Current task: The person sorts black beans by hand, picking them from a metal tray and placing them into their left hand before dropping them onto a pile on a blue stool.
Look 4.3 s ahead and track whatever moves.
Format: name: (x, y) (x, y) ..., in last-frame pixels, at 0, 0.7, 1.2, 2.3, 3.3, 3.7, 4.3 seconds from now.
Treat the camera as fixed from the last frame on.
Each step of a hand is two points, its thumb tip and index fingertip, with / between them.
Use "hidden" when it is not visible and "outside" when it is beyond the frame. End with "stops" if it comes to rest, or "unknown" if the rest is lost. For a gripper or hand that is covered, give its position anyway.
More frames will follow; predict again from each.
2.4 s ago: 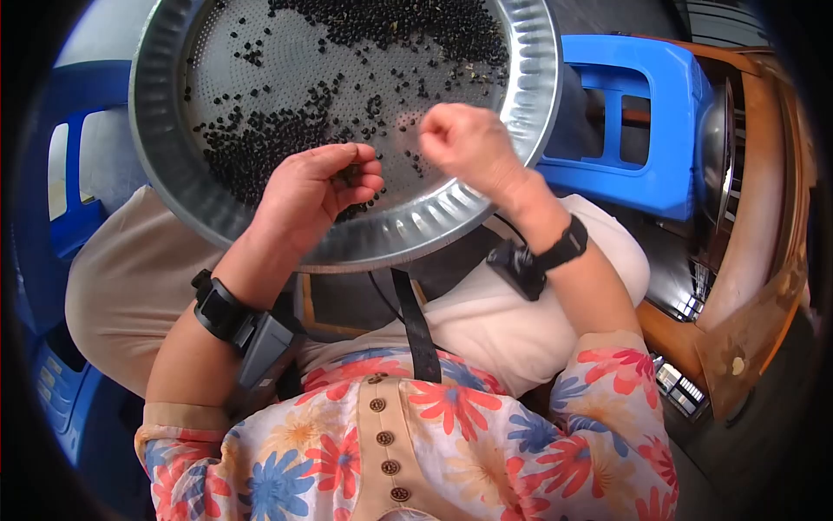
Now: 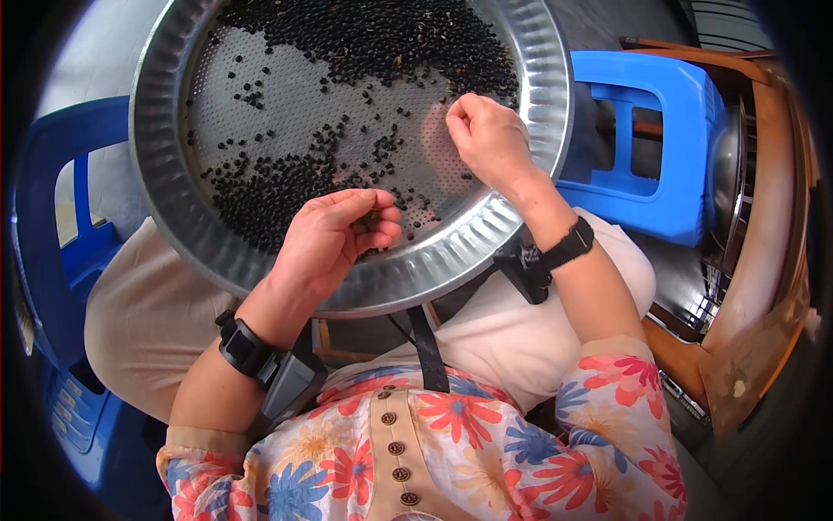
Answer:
right hand: (454, 117)/(458, 120) (460, 120)/(466, 122) (427, 139)/(432, 142) (444, 126)/(440, 120) (465, 103)/(462, 101) (456, 95)/(456, 87) (453, 83)/(455, 80)

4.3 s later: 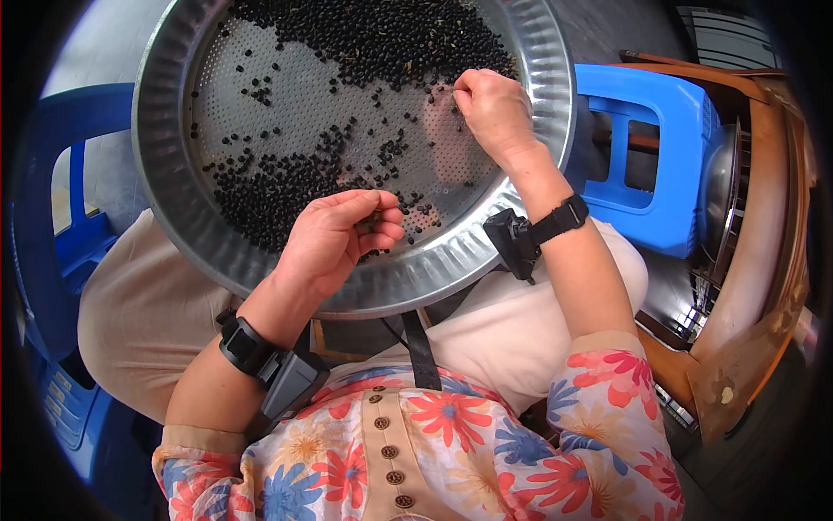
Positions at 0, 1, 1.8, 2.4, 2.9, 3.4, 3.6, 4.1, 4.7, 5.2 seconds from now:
handful of black beans: (368, 221) (363, 220) (370, 204) (362, 208) (361, 208) (360, 209) (360, 207) (372, 203) (383, 243) (375, 241)
left hand: (373, 192)/(392, 200) (370, 189)/(388, 197) (370, 176)/(389, 182) (365, 178)/(387, 184) (364, 178)/(386, 186) (363, 179)/(383, 187) (362, 177)/(384, 184) (377, 176)/(396, 180) (396, 215)/(411, 229) (388, 213)/(403, 227)
right hand: (460, 91)/(462, 88) (452, 87)/(456, 87) (449, 93)/(451, 90) (451, 94)/(453, 80) (445, 92)/(450, 89) (448, 91)/(453, 91) (446, 105)/(448, 107) (410, 183)/(407, 186) (397, 159)/(400, 153) (395, 160)/(397, 154)

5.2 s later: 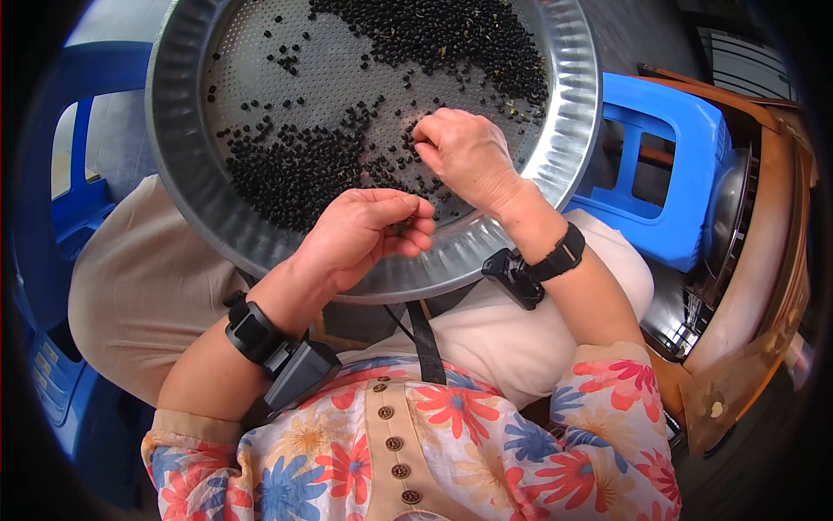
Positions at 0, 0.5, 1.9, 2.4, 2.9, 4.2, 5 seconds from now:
handful of black beans: (398, 225) (389, 216) (392, 223) (387, 224) hidden (362, 208) (347, 180)
right hand: (424, 144)/(426, 139) (425, 143)/(428, 144) (426, 139)/(428, 142) (422, 167)/(417, 164) (423, 153)/(425, 154) (393, 135)/(395, 136) (370, 181)/(381, 177)

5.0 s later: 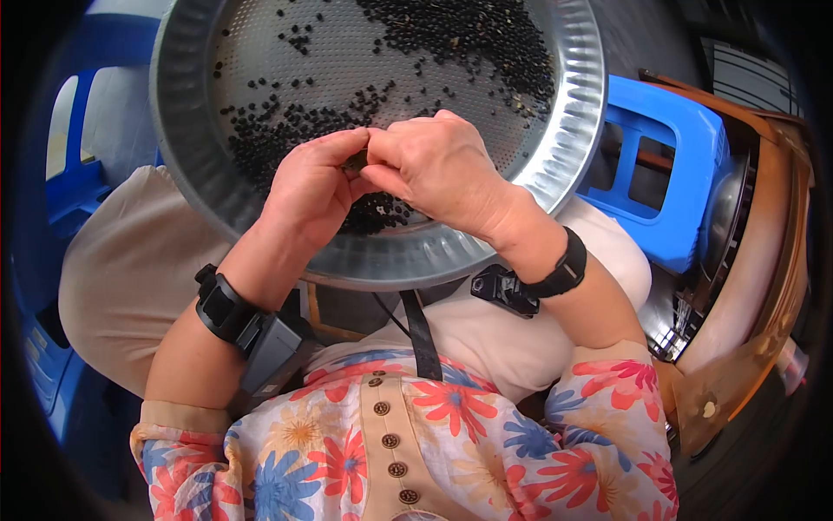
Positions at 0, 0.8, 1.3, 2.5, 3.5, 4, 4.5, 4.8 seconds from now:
handful of black beans: (355, 162) (380, 151) (381, 164) (412, 170) (421, 176) (419, 177) (420, 177) (415, 171)
left hand: (363, 130)/(384, 136) (383, 119)/(404, 127) (384, 132)/(407, 141) (422, 138)/(439, 149) (431, 148)/(447, 160) (430, 148)/(446, 160) (433, 147)/(446, 160) (423, 143)/(440, 154)
right hand: (380, 163)/(391, 160) (456, 113)/(455, 104) (422, 133)/(417, 119) (445, 169)/(446, 169) (529, 104)/(529, 98) (532, 101)/(531, 105) (523, 100)/(524, 105) (464, 147)/(467, 147)

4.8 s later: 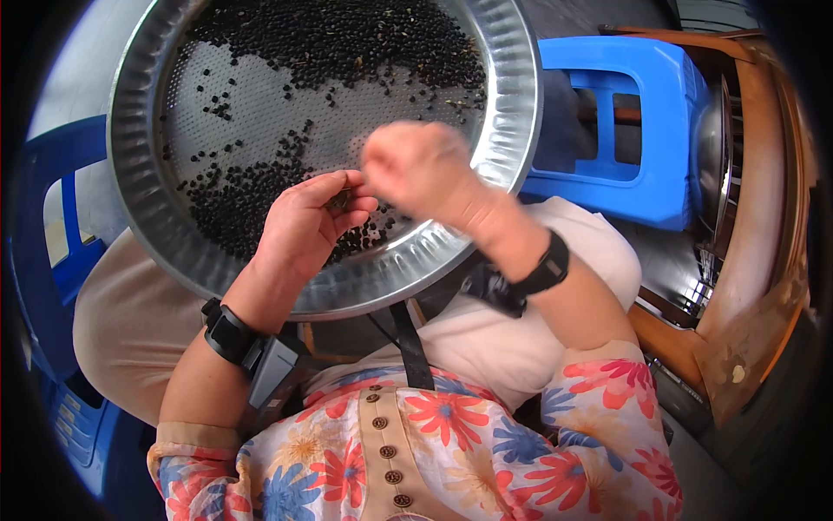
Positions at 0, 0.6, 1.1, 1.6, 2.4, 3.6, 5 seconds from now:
right hand: (375, 166)/(382, 164) (455, 99)/(454, 98) (388, 142)/(393, 142) (463, 108)/(460, 105) (465, 99)/(467, 100) (388, 165)/(393, 164) (484, 103)/(481, 101)

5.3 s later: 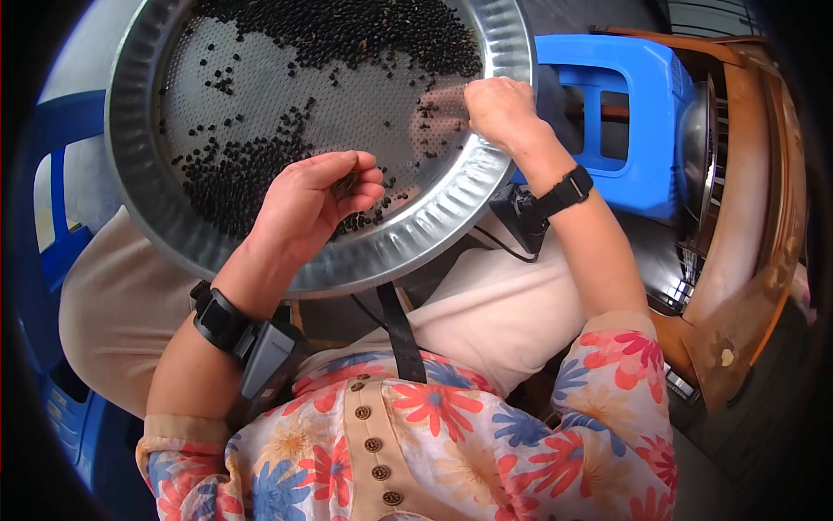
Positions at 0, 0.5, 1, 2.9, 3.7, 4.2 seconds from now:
right hand: (486, 106)/(479, 110) (473, 117)/(471, 119) (463, 120)/(469, 119) (456, 116)/(460, 119) (445, 107)/(441, 108) (466, 89)/(468, 90)

